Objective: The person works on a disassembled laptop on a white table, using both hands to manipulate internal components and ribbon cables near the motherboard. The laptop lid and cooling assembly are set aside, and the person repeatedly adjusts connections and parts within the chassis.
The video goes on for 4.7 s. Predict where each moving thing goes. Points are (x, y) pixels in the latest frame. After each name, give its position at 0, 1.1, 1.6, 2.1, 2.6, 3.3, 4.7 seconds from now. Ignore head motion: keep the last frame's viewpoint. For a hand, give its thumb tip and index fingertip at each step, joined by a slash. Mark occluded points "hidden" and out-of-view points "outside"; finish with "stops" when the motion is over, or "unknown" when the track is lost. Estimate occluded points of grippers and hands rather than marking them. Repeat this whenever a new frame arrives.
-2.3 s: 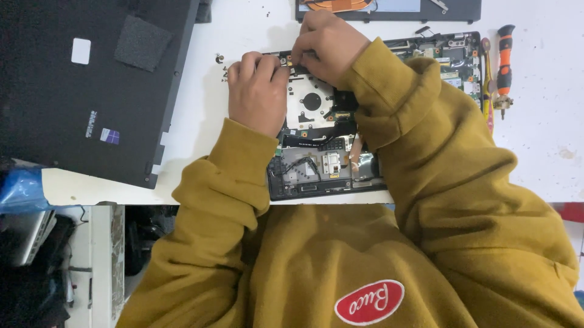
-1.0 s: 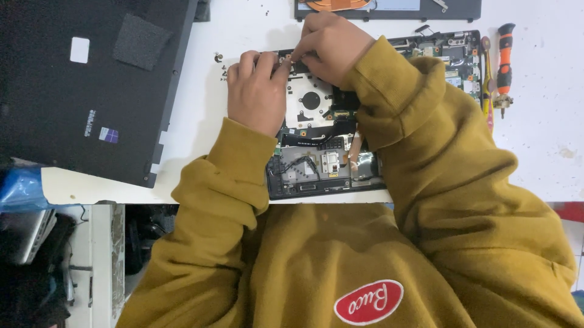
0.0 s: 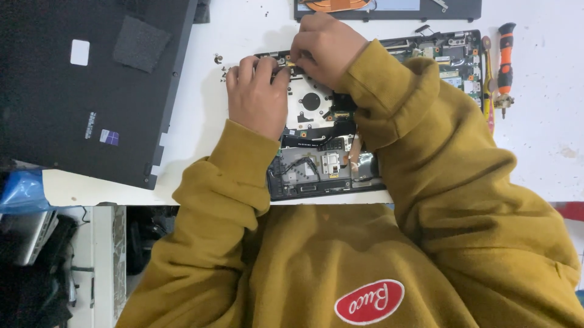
left hand: (274, 74)/(283, 78) (271, 76)/(283, 75) (278, 70)/(285, 67) (286, 76)/(278, 72) (276, 69)/(278, 67) (277, 71)/(278, 72) (276, 68)/(286, 65)

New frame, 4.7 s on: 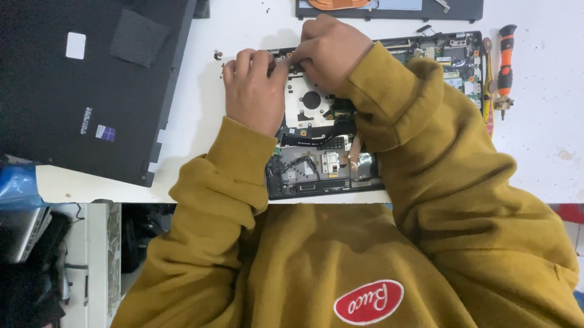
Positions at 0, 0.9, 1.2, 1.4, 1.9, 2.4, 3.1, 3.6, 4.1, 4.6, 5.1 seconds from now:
left hand: (277, 65)/(287, 62) (279, 69)/(286, 60) (280, 69)/(284, 66) (281, 68)/(284, 66) (270, 72)/(279, 74) (281, 69)/(286, 62) (268, 75)/(279, 71) (267, 75)/(279, 71) (281, 71)/(285, 60) (275, 73)/(287, 58) (285, 69)/(284, 65)
right hand: (303, 55)/(288, 60) (309, 55)/(294, 60) (314, 66)/(299, 59) (310, 60)/(294, 58) (302, 56)/(296, 57) (303, 57)/(293, 58) (304, 58)/(300, 58) (302, 57)/(296, 60) (309, 63)/(296, 64) (308, 58)/(300, 60) (310, 64)/(301, 65)

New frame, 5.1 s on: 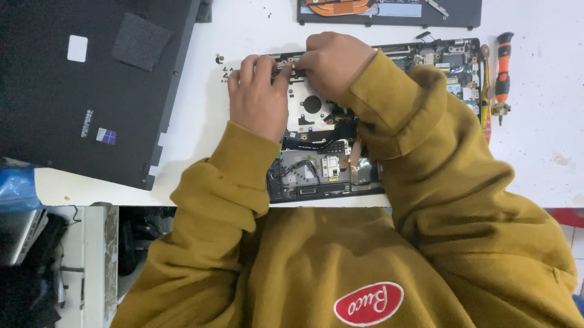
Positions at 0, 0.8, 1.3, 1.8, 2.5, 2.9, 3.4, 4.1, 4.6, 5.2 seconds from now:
black cable with gold connector: (293, 72) (291, 70) (290, 73) (285, 71) (271, 70) hidden hidden hidden hidden hidden
left hand: (287, 74)/(286, 69) (281, 78)/(286, 69) (274, 79)/(279, 78) (277, 77)/(278, 68) (270, 69)/(269, 71) (264, 73)/(263, 81) (267, 73)/(266, 77) (278, 76)/(290, 68) (290, 70)/(295, 70) (288, 71)/(294, 71)
right hand: (312, 69)/(303, 70) (311, 58)/(306, 60) (304, 62)/(301, 65) (310, 52)/(305, 44) (315, 39)/(296, 32) (320, 74)/(325, 60) (331, 75)/(337, 74) (322, 53)/(324, 60) (325, 55)/(326, 67) (327, 56)/(329, 70)

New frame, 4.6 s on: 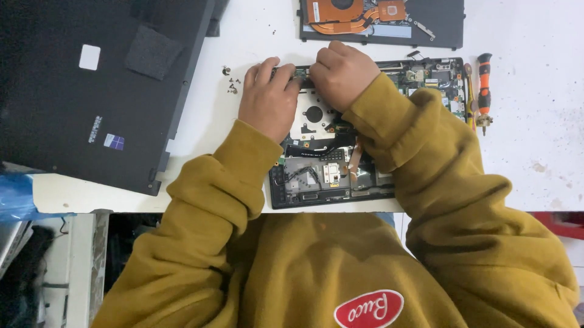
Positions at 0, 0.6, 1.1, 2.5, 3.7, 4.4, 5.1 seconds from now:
left hand: (293, 82)/(298, 82) (291, 83)/(297, 83) (288, 83)/(294, 90) (291, 81)/(298, 72) (305, 88)/(300, 70) (307, 93)/(300, 79) (311, 91)/(310, 75)
right hand: (326, 69)/(327, 80) (328, 70)/(329, 83) (321, 72)/(322, 84) (319, 64)/(322, 68) (456, 42)/(451, 43) (466, 71)/(457, 73) (444, 79)/(440, 85)

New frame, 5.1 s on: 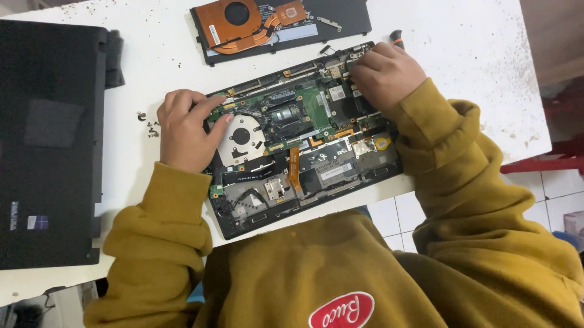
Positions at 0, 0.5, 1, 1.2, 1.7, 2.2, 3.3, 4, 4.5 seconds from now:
left hand: (230, 114)/(223, 99) (229, 115)/(223, 100) (229, 114)/(224, 98) (228, 113)/(222, 98) (236, 117)/(223, 96) (232, 116)/(224, 102) (205, 122)/(202, 107) (189, 125)/(193, 118) (197, 125)/(201, 116)
right hand: (357, 67)/(356, 75) (355, 69)/(357, 77) (354, 65)/(359, 76) (356, 65)/(359, 65) (388, 80)/(389, 67) (321, 139)/(324, 93) (330, 131)/(328, 121) (325, 143)/(328, 132) (326, 143)/(332, 136)

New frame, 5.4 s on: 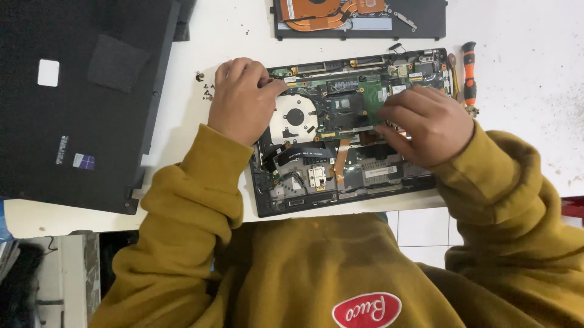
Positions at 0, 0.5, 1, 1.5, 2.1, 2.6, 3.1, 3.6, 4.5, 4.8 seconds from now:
green laptop motherboard: (356, 104) (340, 118) (339, 114) (340, 112) (338, 112) (338, 112) (338, 111) (337, 109) (340, 106) (339, 123)
left hand: (266, 87)/(283, 87) (265, 88)/(275, 89) (262, 89)/(274, 84) (277, 91)/(274, 79) (269, 83)/(268, 92) (266, 84)/(267, 95) (272, 83)/(271, 91) (266, 88)/(270, 97) (263, 85)/(277, 81) (263, 87)/(273, 82)
right hand: (375, 128)/(379, 117) (291, 76)/(295, 72) (296, 67)/(296, 70) (299, 64)/(297, 69) (293, 76)/(297, 71) (291, 74)/(295, 72) (296, 67)/(295, 72) (295, 57)/(297, 63) (293, 49)/(290, 39) (299, 94)/(306, 69)

